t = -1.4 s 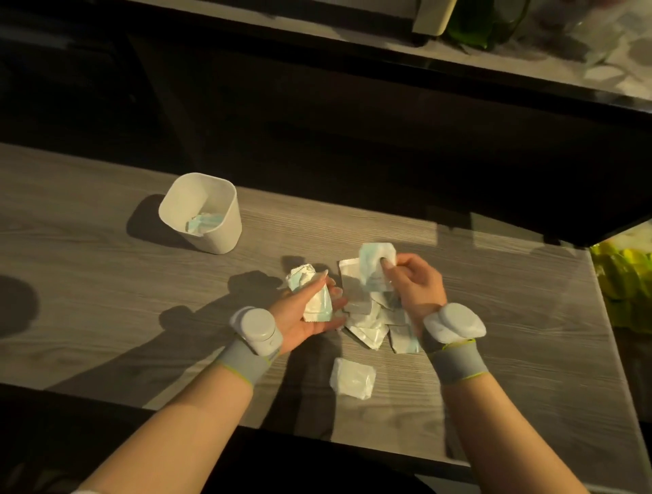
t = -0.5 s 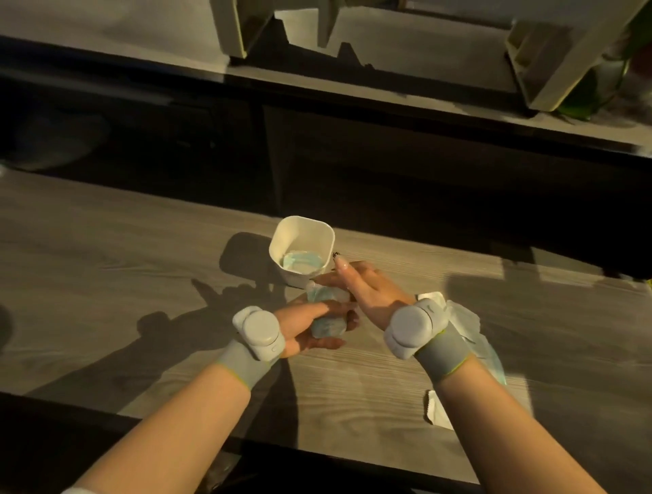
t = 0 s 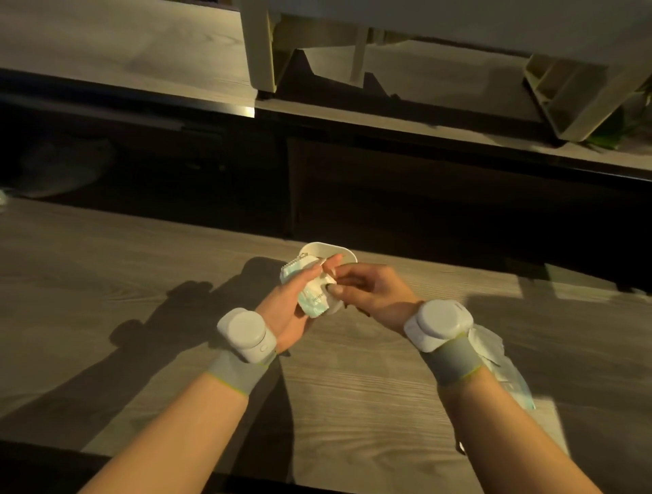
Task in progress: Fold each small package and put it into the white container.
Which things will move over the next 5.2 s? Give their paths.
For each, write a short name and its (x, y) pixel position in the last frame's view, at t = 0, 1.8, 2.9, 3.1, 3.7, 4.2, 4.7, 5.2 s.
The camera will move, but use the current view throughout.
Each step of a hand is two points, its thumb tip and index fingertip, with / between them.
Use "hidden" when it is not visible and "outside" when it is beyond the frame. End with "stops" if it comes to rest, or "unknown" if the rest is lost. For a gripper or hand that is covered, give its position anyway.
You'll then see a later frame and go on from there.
bunch of white and blue packets: hidden hidden hidden hidden (501, 342) (489, 336) (497, 326) (462, 333)
left hand: (325, 265)/(345, 259) (327, 310)/(322, 242) (474, 353)/(443, 336) (472, 358)/(440, 335) (456, 335)/(446, 332) (468, 322)/(451, 315) (460, 319)/(455, 308) (450, 304)/(463, 317)
right hand: (331, 289)/(323, 283) (328, 273)/(323, 268) (506, 348)/(502, 345) (485, 366)/(486, 344) (501, 334)/(501, 337) (489, 341)/(487, 331) (495, 328)/(499, 323) (469, 341)/(462, 321)

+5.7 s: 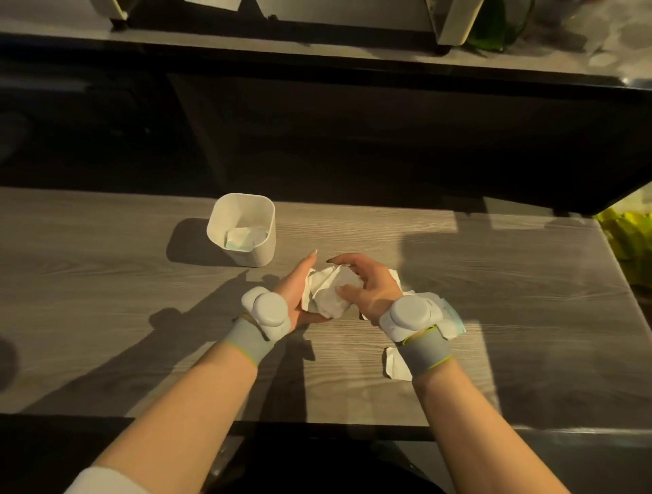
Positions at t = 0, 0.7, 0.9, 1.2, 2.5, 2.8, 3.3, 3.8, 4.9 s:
bunch of white and blue packets: (331, 290) (290, 293) (281, 291) (273, 298) (318, 303) (310, 283) (289, 203) (240, 236) (241, 236)
left hand: (318, 250)/(339, 281) (274, 253)/(305, 279) (265, 250)/(302, 273) (279, 252)/(304, 278) (317, 315)/(309, 287) (321, 289)/(310, 278) (281, 228)/(287, 220) (226, 213)/(230, 221) (359, 291)/(353, 279)
right hand: (341, 289)/(329, 263) (299, 293)/(289, 268) (295, 288)/(283, 264) (281, 291)/(290, 249) (321, 314)/(321, 300) (315, 299)/(315, 297) (298, 209)/(298, 198) (239, 229)/(242, 219) (411, 294)/(406, 290)

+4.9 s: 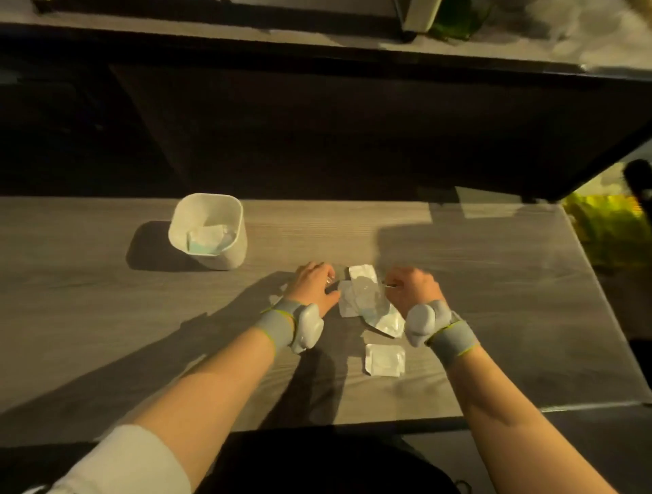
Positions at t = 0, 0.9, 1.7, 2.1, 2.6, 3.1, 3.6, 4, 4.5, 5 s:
bunch of white and blue packets: hidden (342, 276) (332, 281) (329, 280) (337, 290) (318, 300) (313, 311) (289, 299) (252, 254) (199, 196)
left hand: (337, 289)/(331, 277) (348, 278)/(336, 292) (333, 288)/(336, 283) (329, 279)/(325, 277) (342, 284)/(341, 276) (332, 285)/(339, 284) (330, 280)/(334, 291) (298, 265)/(317, 281) (263, 228)/(268, 238) (169, 176)/(190, 178)
right hand: (390, 289)/(385, 285) (413, 279)/(417, 281) (397, 282)/(398, 285) (384, 275)/(390, 281) (378, 275)/(368, 262) (366, 259)/(369, 262) (349, 290)/(356, 268) (294, 304)/(289, 278) (281, 255)/(274, 263) (219, 198)/(219, 196)

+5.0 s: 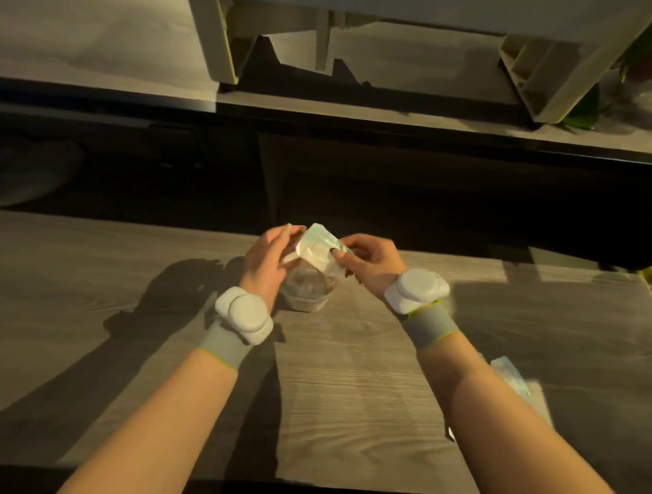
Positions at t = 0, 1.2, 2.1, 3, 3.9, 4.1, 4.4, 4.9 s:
bunch of white and blue packets: (320, 250) (303, 282) stops
bunch of white and blue packets: (509, 377) (509, 377) (541, 405) (494, 399) (484, 349) (453, 328) (438, 324) (424, 343)
small white square packet: (462, 426) (462, 426) (466, 410) hidden hidden hidden hidden hidden
left hand: (293, 229)/(306, 230) (401, 284)/(399, 276) (469, 418)/(474, 411) (466, 363)/(464, 379) (432, 391)/(419, 361) (416, 376)/(413, 331) (408, 370)/(393, 347) (409, 331)/(405, 327)
right hand: (333, 251)/(329, 248) (437, 289)/(432, 281) (520, 400)/(534, 399) (481, 387)/(471, 369) (471, 337)/(483, 345) (451, 322)/(453, 320) (437, 327)/(443, 320) (420, 349)/(431, 344)

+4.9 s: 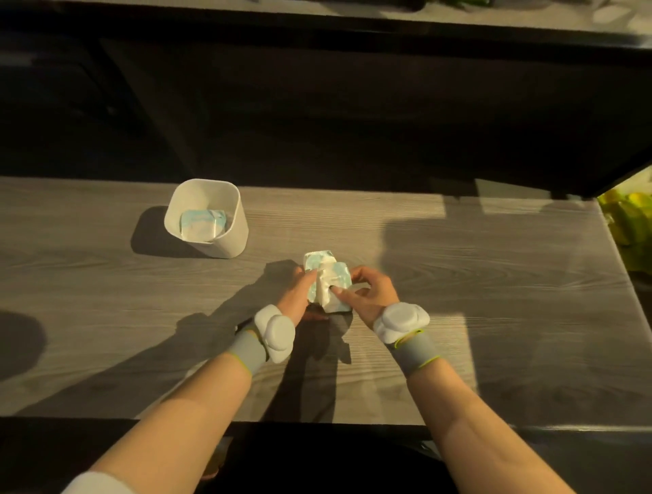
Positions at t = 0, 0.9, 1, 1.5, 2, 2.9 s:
bunch of white and blue packets: (328, 280) (343, 291) (340, 283) (278, 237) (192, 202) (197, 221)
left hand: (319, 270)/(320, 267) (330, 274)/(347, 283) (326, 266)/(344, 271) (281, 211)/(282, 217) (187, 199)/(186, 191) (160, 191)/(168, 178)
right hand: (331, 287)/(342, 282) (342, 301)/(337, 283) (339, 293)/(335, 278) (286, 241)/(284, 236) (199, 204)/(202, 192) (234, 198)/(247, 180)

